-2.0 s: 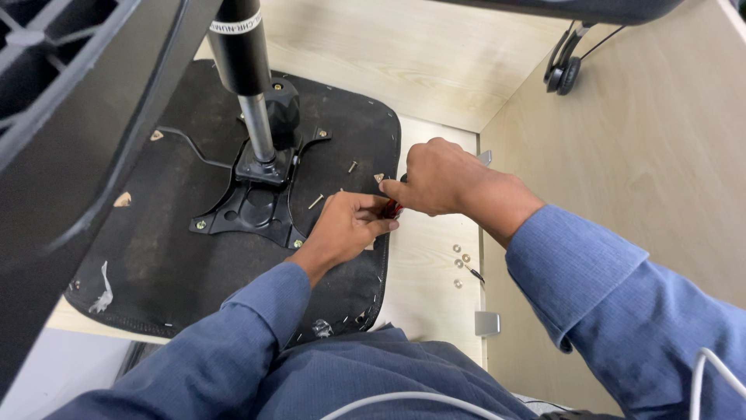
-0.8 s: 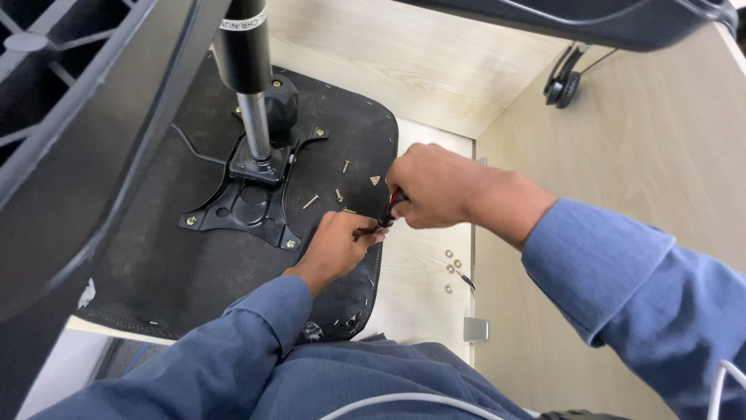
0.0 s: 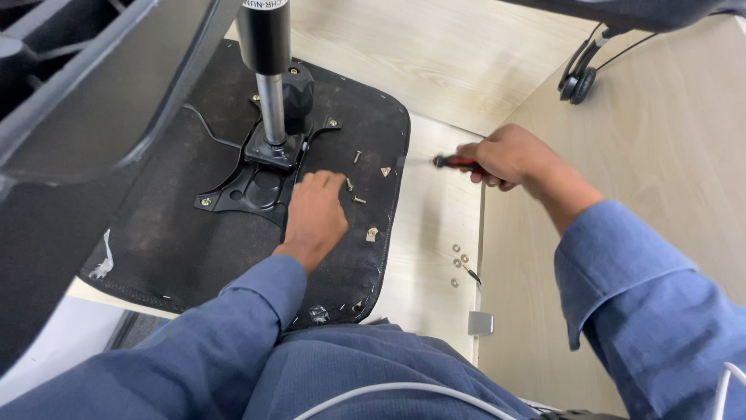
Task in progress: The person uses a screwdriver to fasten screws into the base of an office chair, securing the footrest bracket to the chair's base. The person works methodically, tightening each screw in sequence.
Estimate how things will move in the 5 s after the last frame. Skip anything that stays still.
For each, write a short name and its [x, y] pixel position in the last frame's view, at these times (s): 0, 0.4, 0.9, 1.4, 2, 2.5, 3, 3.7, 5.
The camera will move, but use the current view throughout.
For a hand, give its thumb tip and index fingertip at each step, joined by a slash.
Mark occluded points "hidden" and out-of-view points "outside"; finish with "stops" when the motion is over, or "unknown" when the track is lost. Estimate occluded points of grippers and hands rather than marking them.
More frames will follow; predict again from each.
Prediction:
red and black screwdriver: [445, 161] [446, 223] [417, 243] [401, 247] [394, 253] [396, 253] [395, 256] [374, 233] [233, 222]
left hand: [334, 201]/[341, 179] [336, 203]/[343, 195] [356, 289]/[360, 282] [345, 289]/[352, 285] [358, 309]/[356, 298] [350, 307]/[352, 296] [359, 300]/[351, 293] [363, 249]/[352, 263] [229, 236]/[221, 246]
right hand: [456, 151]/[466, 175] [425, 250]/[429, 248] [399, 268]/[409, 271] [386, 279]/[399, 275] [382, 283]/[393, 283] [383, 281]/[396, 283] [385, 285]/[398, 288] [360, 265]/[366, 265] [218, 256]/[222, 253]

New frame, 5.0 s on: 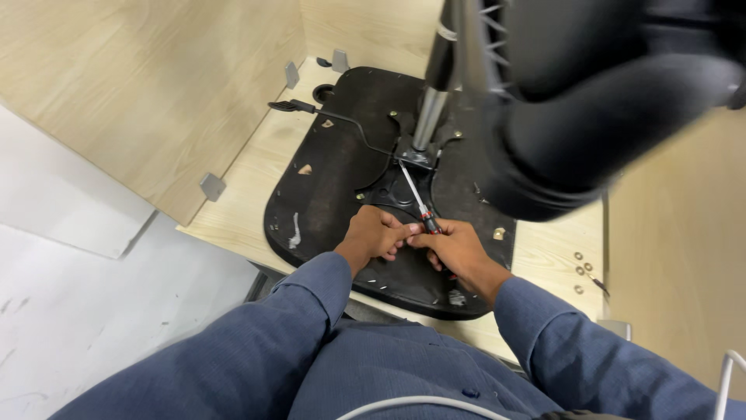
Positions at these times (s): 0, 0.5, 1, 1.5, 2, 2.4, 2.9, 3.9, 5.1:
red and black screwdriver: [427, 216] [347, 171] [322, 155] [328, 155] [324, 149] [327, 136] [310, 139] [287, 133] [288, 132]
long metal screw: hidden [331, 192] [303, 175] [310, 176] [309, 173] [308, 170] [307, 167] [305, 169] hidden
left hand: [414, 228]/[401, 236] [329, 187]/[333, 188] [296, 184]/[275, 156] [305, 187]/[291, 164] [306, 177]/[303, 168] [311, 172]/[308, 165] [310, 174]/[308, 167] [308, 174]/[308, 168] [318, 159]/[314, 165]
right hand: [412, 241]/[413, 240] [331, 195]/[336, 194] [312, 175]/[313, 177] [316, 175]/[319, 178] [303, 172]/[317, 174] [326, 152]/[340, 149] [314, 146]/[318, 132] [298, 120]/[312, 112] [292, 127]/[313, 122]

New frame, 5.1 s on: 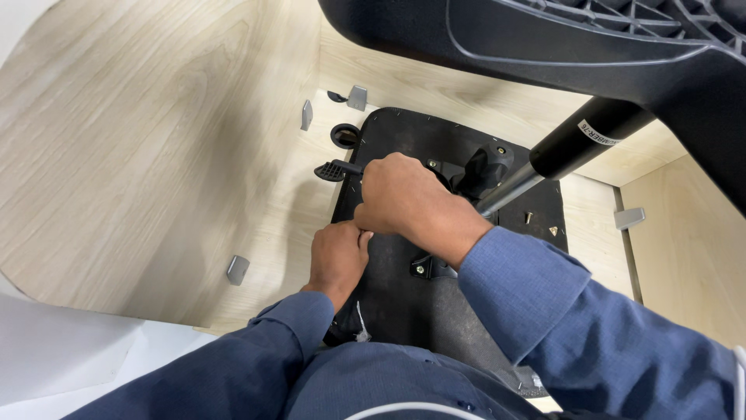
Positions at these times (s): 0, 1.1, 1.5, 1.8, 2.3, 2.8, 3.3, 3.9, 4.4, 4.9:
left hand: [372, 232]/[365, 237] [366, 237]/[365, 238] [366, 233]/[367, 233] [368, 235]/[365, 230] [365, 234]/[366, 230] [366, 237]/[367, 236] [367, 234]/[367, 231] [361, 239]/[363, 240] [359, 237]/[366, 233] [355, 250]/[348, 244]
right hand: [370, 219]/[391, 210] [365, 213]/[386, 207] [366, 210]/[363, 179] [356, 191]/[384, 197] [376, 196]/[389, 187] [372, 210]/[374, 191] [355, 210]/[381, 195] [353, 201]/[383, 202] [379, 204]/[398, 196] [375, 207]/[386, 184]

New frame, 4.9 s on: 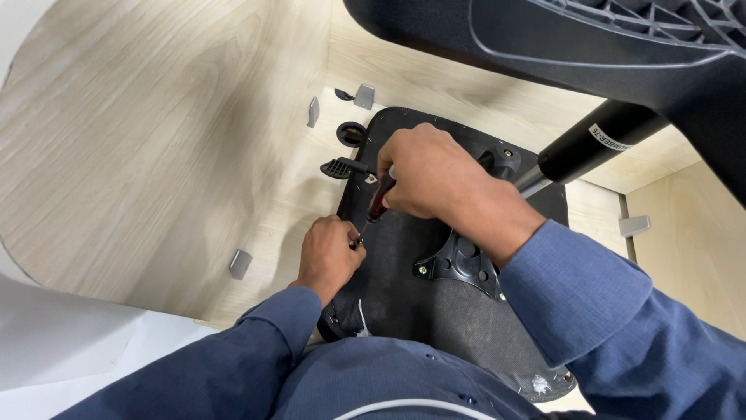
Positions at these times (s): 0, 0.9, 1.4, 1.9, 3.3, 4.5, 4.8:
red and black screwdriver: [377, 209] [379, 219] [401, 197] [443, 220] [543, 266] [490, 247] [425, 252]
long metal screw: [356, 241] [356, 241] [356, 244] [389, 227] hidden hidden hidden
short metal screw: hidden hidden hidden [534, 250] [534, 250] [438, 249] [374, 256]
left hand: [359, 248]/[353, 242] [359, 246]/[353, 239] [360, 248]/[353, 242] [396, 232]/[385, 230] [438, 249]/[429, 243] [345, 233]/[332, 230] [346, 231]/[333, 230]
right hand: [383, 205]/[394, 183] [387, 215]/[411, 198] [414, 168]/[449, 187] [459, 250]/[442, 246] [524, 278]/[532, 284] [447, 252]/[448, 252] [389, 262]/[381, 258]

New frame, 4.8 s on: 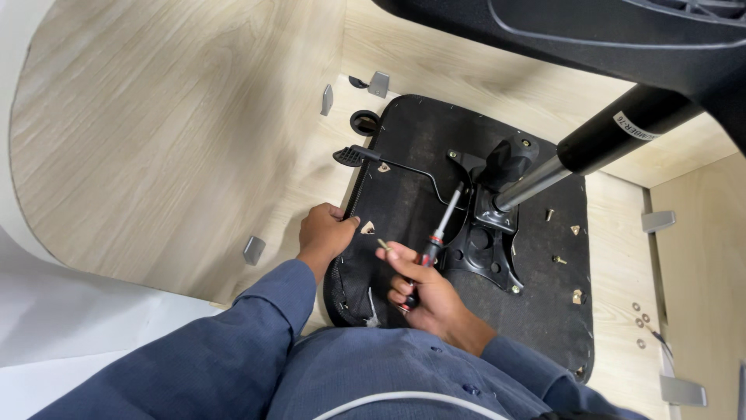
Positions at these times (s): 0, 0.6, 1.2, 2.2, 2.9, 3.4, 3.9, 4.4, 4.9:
red and black screwdriver: [435, 244] [395, 203] [393, 197] [398, 218] [377, 217] [389, 206] [390, 201] [379, 214] [376, 221]
short metal screw: [384, 245] [368, 231] [367, 233] [367, 233] [368, 232] hidden hidden hidden hidden
left hand: [356, 220]/[343, 219] [358, 226]/[342, 221] [361, 232]/[361, 215] [366, 238]/[366, 229] [354, 233]/[367, 221] [381, 225]/[383, 214] [386, 221]/[386, 217] [387, 223]/[382, 222] [387, 224]/[380, 228]
right hand: [398, 252]/[390, 248] [378, 230]/[375, 231] [384, 223]/[389, 231] [409, 216]/[415, 203] [393, 203]/[405, 194] [402, 196]/[420, 182] [395, 199]/[404, 180] [372, 190]/[408, 194] [380, 196]/[408, 201]

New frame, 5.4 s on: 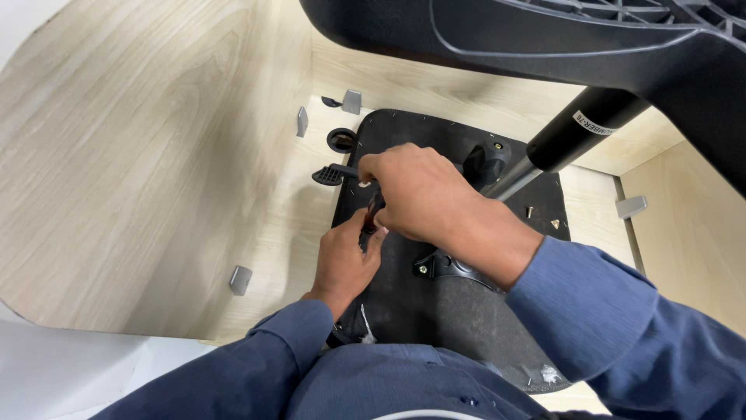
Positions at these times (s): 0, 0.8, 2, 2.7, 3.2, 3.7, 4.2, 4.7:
right hand: [368, 218]/[383, 195] [379, 218]/[390, 206] [375, 216]/[377, 189] [386, 216]/[378, 186] [366, 209]/[412, 205] [369, 202]/[409, 204] [377, 215]/[392, 201] [372, 224]/[375, 201]

